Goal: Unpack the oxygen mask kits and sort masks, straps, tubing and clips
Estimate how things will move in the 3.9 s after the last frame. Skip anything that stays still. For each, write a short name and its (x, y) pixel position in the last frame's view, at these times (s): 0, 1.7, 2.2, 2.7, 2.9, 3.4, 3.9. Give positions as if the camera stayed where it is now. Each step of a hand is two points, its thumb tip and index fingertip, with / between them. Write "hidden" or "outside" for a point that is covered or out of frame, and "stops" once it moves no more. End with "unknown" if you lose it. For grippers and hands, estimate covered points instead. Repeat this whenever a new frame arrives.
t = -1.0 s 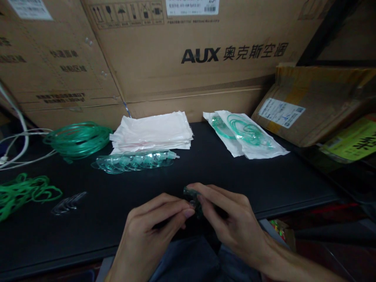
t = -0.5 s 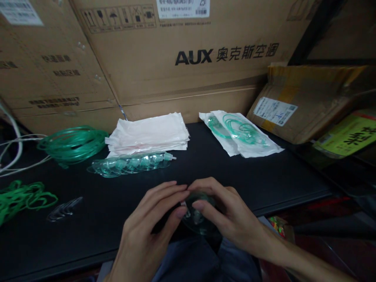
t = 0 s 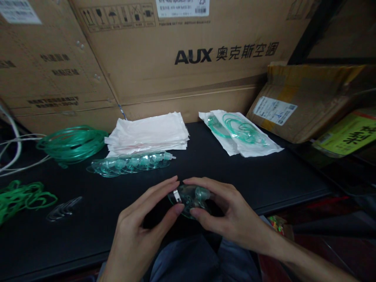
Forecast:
clear green oxygen mask: (192, 201) (185, 190) (185, 190) (185, 190) (184, 184) (183, 163) (165, 158)

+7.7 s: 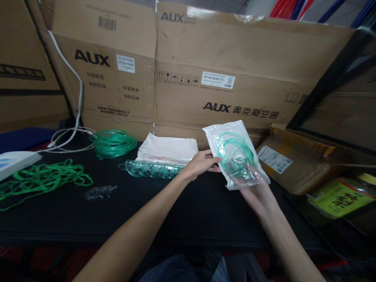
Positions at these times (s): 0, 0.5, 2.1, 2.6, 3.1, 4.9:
white and clear packaging pouch: (235, 154) (214, 142) (174, 152) (174, 149) stops
coil of green tubing: (235, 154) (235, 174) (242, 180) (241, 178) (239, 180) (206, 206)
clear green oxygen mask: (241, 170) (245, 192) (251, 199) (249, 198) (249, 201) (225, 217)
green elastic strap: hidden (247, 174) (254, 185) (255, 186) (254, 188) (221, 197)
left hand: (223, 160)/(225, 158) (200, 141)/(202, 144) (194, 158)/(186, 147) (186, 149)/(171, 141) (183, 151)/(168, 145) (217, 224)/(213, 222)
right hand: (244, 163)/(242, 159) (247, 185)/(244, 177) (253, 190)/(248, 184) (252, 191)/(248, 184) (252, 192)/(249, 184) (233, 224)/(219, 219)

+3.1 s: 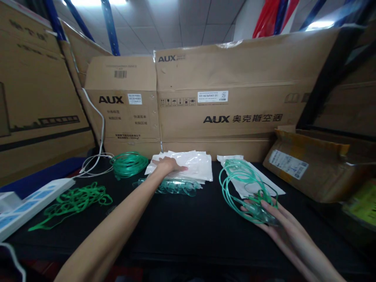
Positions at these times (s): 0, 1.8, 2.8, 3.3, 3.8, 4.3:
coil of green tubing: (246, 190) (217, 220) (218, 223) (231, 229) (227, 226) (224, 222)
clear green oxygen mask: (260, 212) (236, 231) (242, 238) (262, 251) (292, 251) (315, 272)
green elastic strap: (264, 197) (229, 209) (235, 217) (261, 247) outside outside
left hand: (190, 164)/(176, 159) (227, 239)/(223, 237) (218, 238)/(225, 246) (239, 255)/(237, 258) (228, 242)/(234, 251) (230, 260)/(234, 243)
right hand: (260, 203)/(258, 194) (245, 239)/(229, 234) (241, 236)/(233, 235) (256, 258)/(247, 248) (291, 253)/(276, 243) (303, 250)/(293, 260)

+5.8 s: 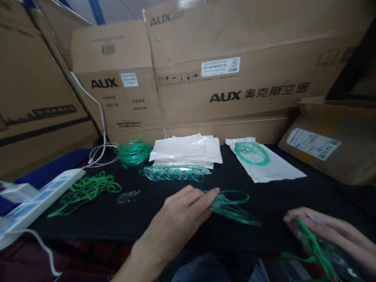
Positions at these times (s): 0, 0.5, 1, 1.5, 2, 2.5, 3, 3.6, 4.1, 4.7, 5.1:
coil of green tubing: (226, 204) (124, 114) (133, 131) (141, 148) (141, 148) (141, 148) (141, 148) hidden hidden hidden hidden
clear green oxygen mask: hidden hidden hidden (241, 205) (238, 212) (231, 215) (229, 213) (246, 208) (245, 213) (242, 204) (232, 213)
green elastic strap: hidden hidden hidden (236, 196) (227, 208) (224, 206) (223, 210) (240, 217) (249, 220) (241, 228) (233, 219)
left hand: (206, 206)/(217, 191) (109, 101)/(111, 108) unknown

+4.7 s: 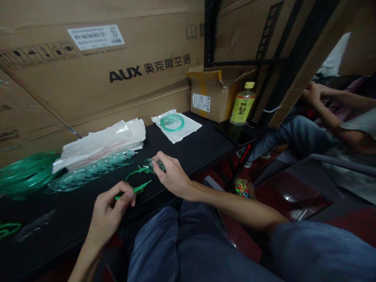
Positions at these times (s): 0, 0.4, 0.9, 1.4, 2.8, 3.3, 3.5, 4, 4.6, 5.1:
clear green oxygen mask: (154, 165) (147, 175) (147, 173) (148, 173) (154, 165) (152, 165) (147, 166) (139, 180) (144, 175) (146, 177)
green elastic strap: (136, 182) (132, 180) (129, 183) (123, 189) outside outside hidden hidden hidden hidden
metal nose clip: hidden hidden hidden hidden hidden hidden hidden (133, 190) (137, 181) (139, 183)
left hand: (132, 187)/(130, 200) (148, 185)/(144, 189) (149, 187)/(144, 188) (139, 185)/(141, 191) outside (99, 181)/(106, 178) (144, 173)/(150, 173) (133, 179)/(141, 184) (136, 186)/(143, 175) (137, 186)/(143, 175)
right hand: (152, 165)/(151, 168) (149, 175)/(143, 169) (151, 174)/(139, 166) (147, 187)/(138, 166) (153, 176)/(149, 155) (149, 177)/(148, 155) (144, 183)/(146, 153) (139, 190)/(132, 173) (141, 183)/(141, 171) (143, 183)/(145, 175)

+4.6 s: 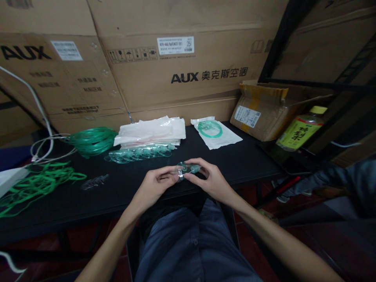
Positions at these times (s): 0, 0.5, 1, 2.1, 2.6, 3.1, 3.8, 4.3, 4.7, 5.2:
clear green oxygen mask: (187, 170) (189, 172) (189, 174) (188, 173) (187, 172) (192, 177) (193, 175) (191, 174) (190, 176) (188, 176)
metal nose clip: (180, 173) (182, 175) (183, 173) (183, 171) (182, 170) (183, 171) (181, 172) (180, 173) (179, 175) (129, 175)
left hand: (180, 177)/(184, 169) (182, 178)/(184, 169) (181, 176)/(178, 170) (183, 177)/(185, 178) (182, 176)/(184, 177) (183, 176)/(182, 177) (183, 178)/(184, 166) (182, 179)/(183, 168) (179, 181)/(182, 171) (132, 182)/(128, 180)
right hand: (185, 176)/(184, 165) (186, 177)/(187, 170) (187, 176)/(182, 169) (188, 174)/(181, 170) (189, 174)/(179, 170) (188, 173)/(180, 169) (187, 173)/(185, 169) (187, 180)/(183, 169) (185, 181)/(182, 174) (185, 181)/(182, 172)

